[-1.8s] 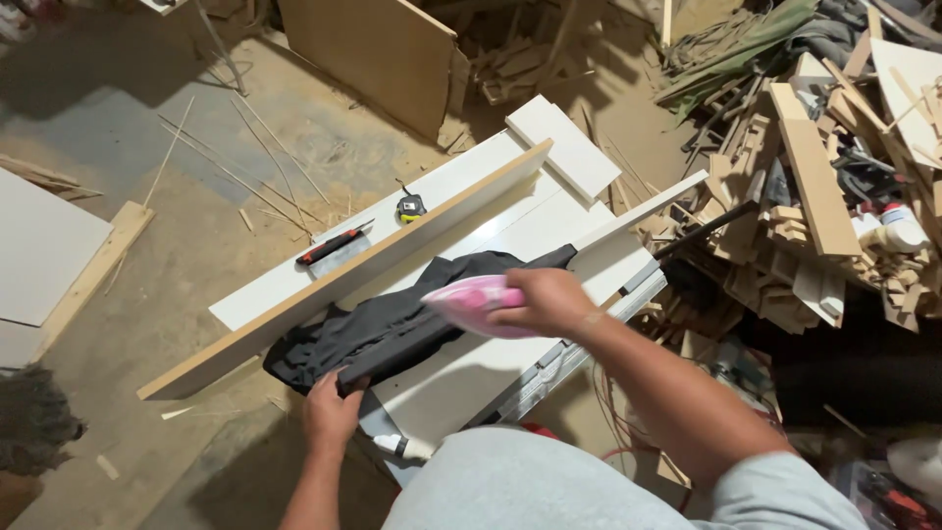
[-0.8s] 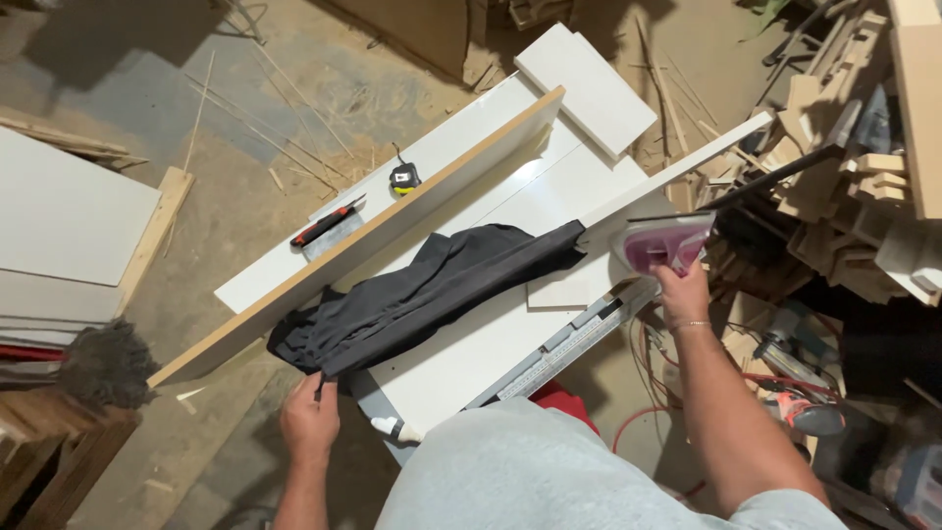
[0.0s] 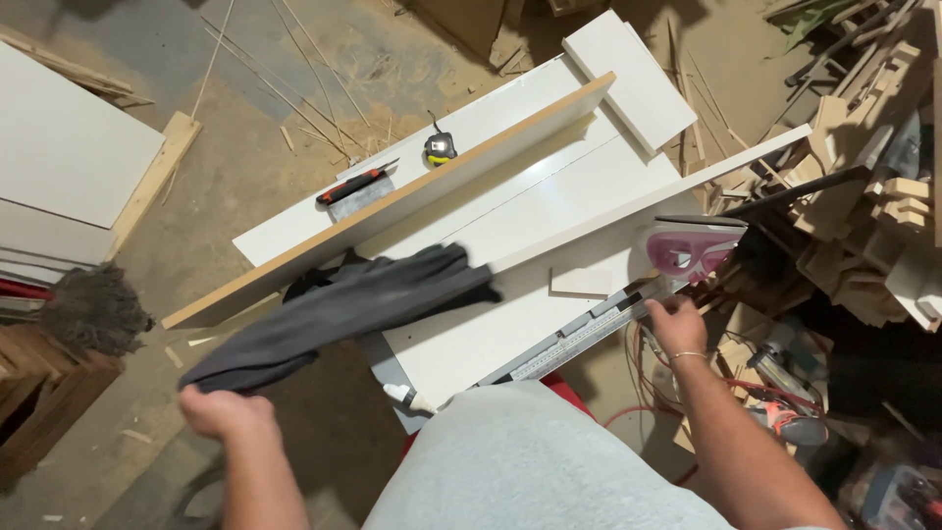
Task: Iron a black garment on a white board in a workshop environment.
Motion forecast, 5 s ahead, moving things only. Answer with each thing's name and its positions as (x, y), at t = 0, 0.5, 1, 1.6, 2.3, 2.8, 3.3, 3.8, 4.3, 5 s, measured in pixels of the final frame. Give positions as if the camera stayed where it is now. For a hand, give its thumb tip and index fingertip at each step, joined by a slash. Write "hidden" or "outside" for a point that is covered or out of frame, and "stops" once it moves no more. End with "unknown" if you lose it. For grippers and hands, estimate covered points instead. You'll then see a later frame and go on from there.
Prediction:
black garment: (346, 309) (140, 334) (287, 271) (406, 220) (389, 246) stops
long white board with white edge: (567, 240) (567, 240) (567, 240) (567, 240) (567, 229) (529, 237) (481, 257) (454, 259) (475, 259) (469, 252)
small white wood block: (580, 281) (561, 288) (558, 289) (563, 295) (554, 239) (545, 242) (508, 259) (448, 296) (316, 366) (478, 277)
left hand: (194, 383)/(195, 373) outside unknown
right hand: (649, 302)/(658, 308) (565, 305)/(571, 270) (564, 308)/(564, 279) (564, 318)/(570, 280) (567, 253)/(553, 220) (534, 273)/(524, 232) (491, 294)/(482, 244) (427, 325)/(417, 283) (297, 407)/(286, 350) (455, 306)/(444, 259)

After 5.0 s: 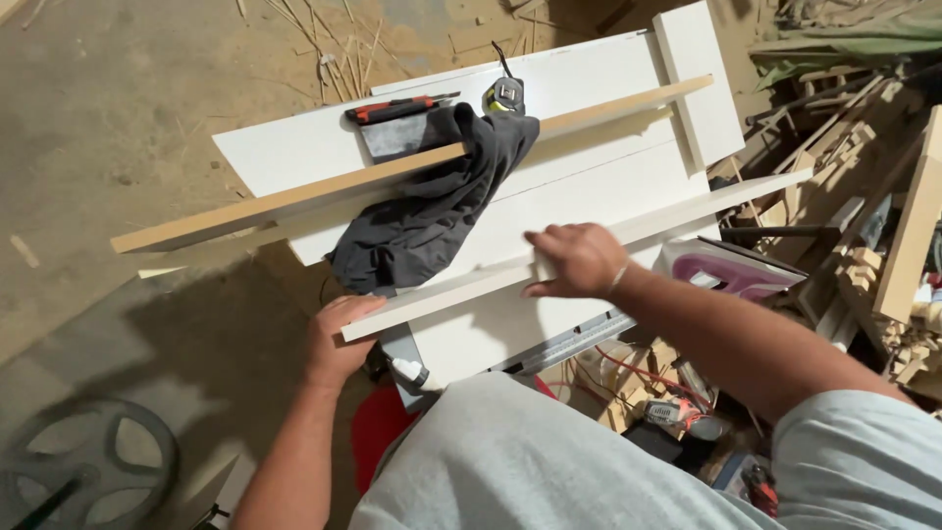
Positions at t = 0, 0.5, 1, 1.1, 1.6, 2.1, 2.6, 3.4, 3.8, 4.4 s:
long white board with white edge: (589, 250) (587, 250) (603, 245) (599, 247) (595, 248) (593, 246) (615, 238) (604, 241) (593, 249) (587, 246)
small white wood block: (543, 265) (612, 238) (523, 267) (501, 276) (367, 333) (407, 311) (541, 269) (577, 251) (458, 298) (324, 348)
left hand: (380, 323)/(385, 304) (380, 324)/(382, 304) (377, 324)/(375, 312) (377, 324)/(375, 314) (376, 322)/(367, 316) (376, 313)/(371, 317) (382, 322)/(380, 305) (378, 321)/(375, 310) (368, 323)/(371, 317) (355, 323)/(355, 313)
right hand: (524, 296)/(522, 240) (598, 263)/(597, 217) (516, 296)/(503, 244) (493, 306)/(478, 251) (358, 371)/(352, 311) (397, 340)/(396, 270) (517, 288)/(532, 231) (564, 281)/(565, 227) (446, 333)/(437, 267) (307, 392)/(318, 316)

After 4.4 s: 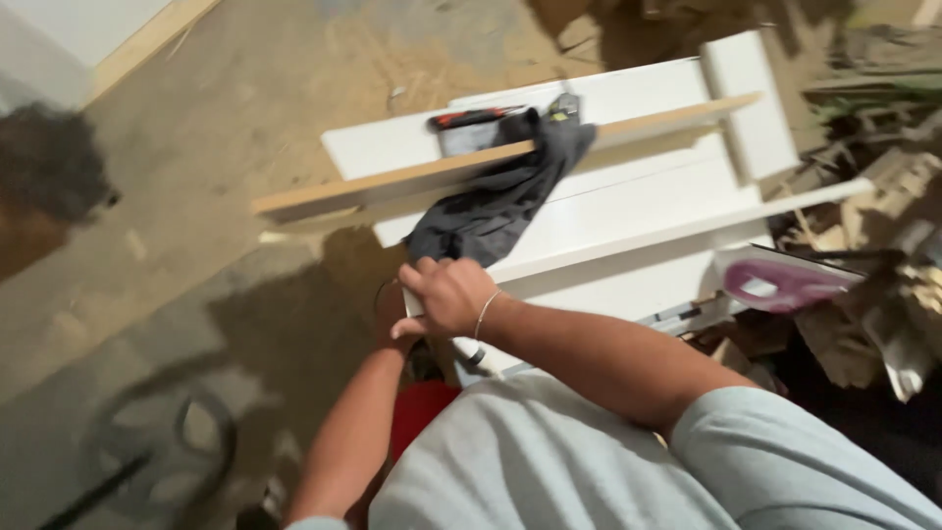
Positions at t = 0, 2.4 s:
long white board with white edge: (642, 243) (495, 286)
small white wood block: (414, 300) (700, 210)
left hand: (427, 300)/(428, 292) (295, 319)/(272, 331)
right hand: (398, 335)/(410, 274) (706, 175)/(683, 214)

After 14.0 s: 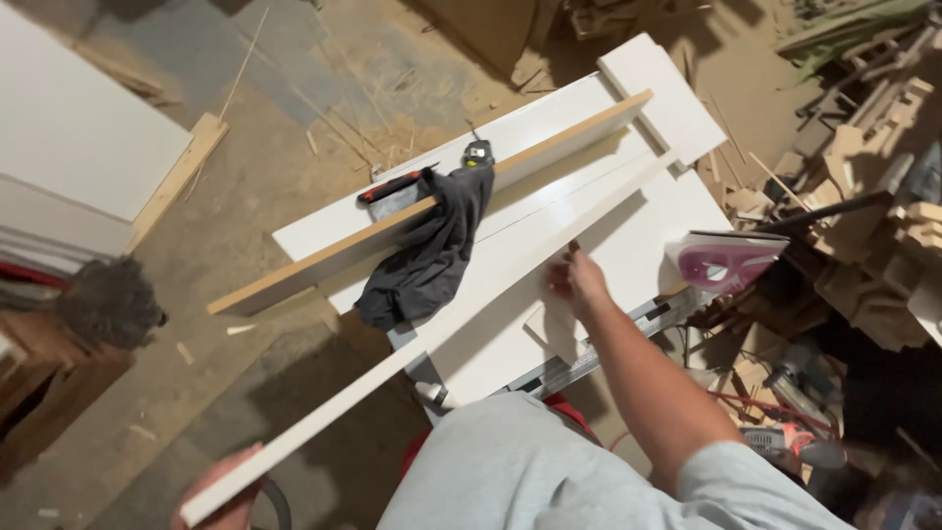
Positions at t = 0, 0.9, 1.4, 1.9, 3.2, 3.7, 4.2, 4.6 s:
black garment: (433, 247) (433, 247) (433, 247) (413, 236) (555, 306) stops
long white board with white edge: (449, 324) (467, 303) (465, 305) (466, 305) (454, 272) (469, 262) stops
long white board with raw brown edge: (427, 209) (427, 209) (427, 209) (427, 209) (427, 209) (427, 209) (455, 193) (450, 196)
left hand: (266, 475)/(253, 455) (295, 442)/(292, 424) (305, 447)/(293, 429) (311, 443)/(299, 424) (277, 387)/(264, 369) (213, 407)/(198, 397) (360, 258)/(338, 225) (337, 259)/(330, 252)
right hand: (580, 244)/(565, 254) (462, 244)/(475, 236) (442, 188)/(469, 198) (449, 176)/(453, 178) (578, 306)/(588, 304) (540, 220)/(544, 201) (507, 187)/(502, 156) (507, 172)/(518, 165)

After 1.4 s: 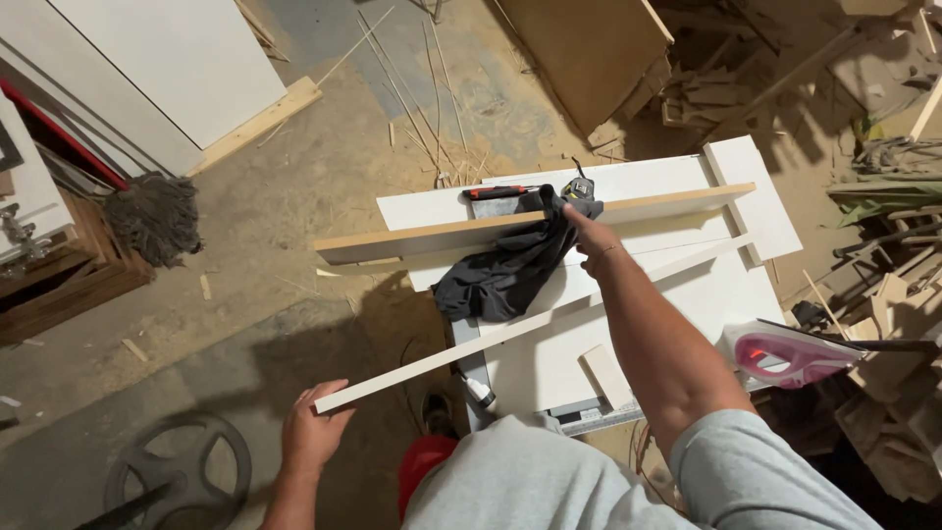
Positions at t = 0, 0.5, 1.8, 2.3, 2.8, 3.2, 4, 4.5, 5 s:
black garment: (515, 262) (518, 242) (623, 347) stops
long white board with white edge: (542, 319) (542, 321) (541, 286) (558, 282) stops
long white board with raw brown edge: (533, 221) (533, 221) (533, 221) (533, 221) (565, 216) (560, 217) (609, 285) (587, 311) (606, 306)
left hand: (352, 406)/(347, 385) (358, 405)/(353, 382) (345, 340)/(337, 320) (300, 336)/(288, 322) (468, 246)/(460, 209) (446, 239)/(441, 231) (450, 336)/(456, 309) (476, 350)/(476, 339) (497, 342)/(482, 331)
right hand: (563, 207)/(570, 225) (585, 197)/(587, 200) (659, 351)/(662, 353) (645, 263)/(649, 248) (607, 226)/(612, 198) (614, 213)/(625, 210) (702, 266)/(703, 268) (666, 296)/(660, 294) (649, 302)/(652, 287)

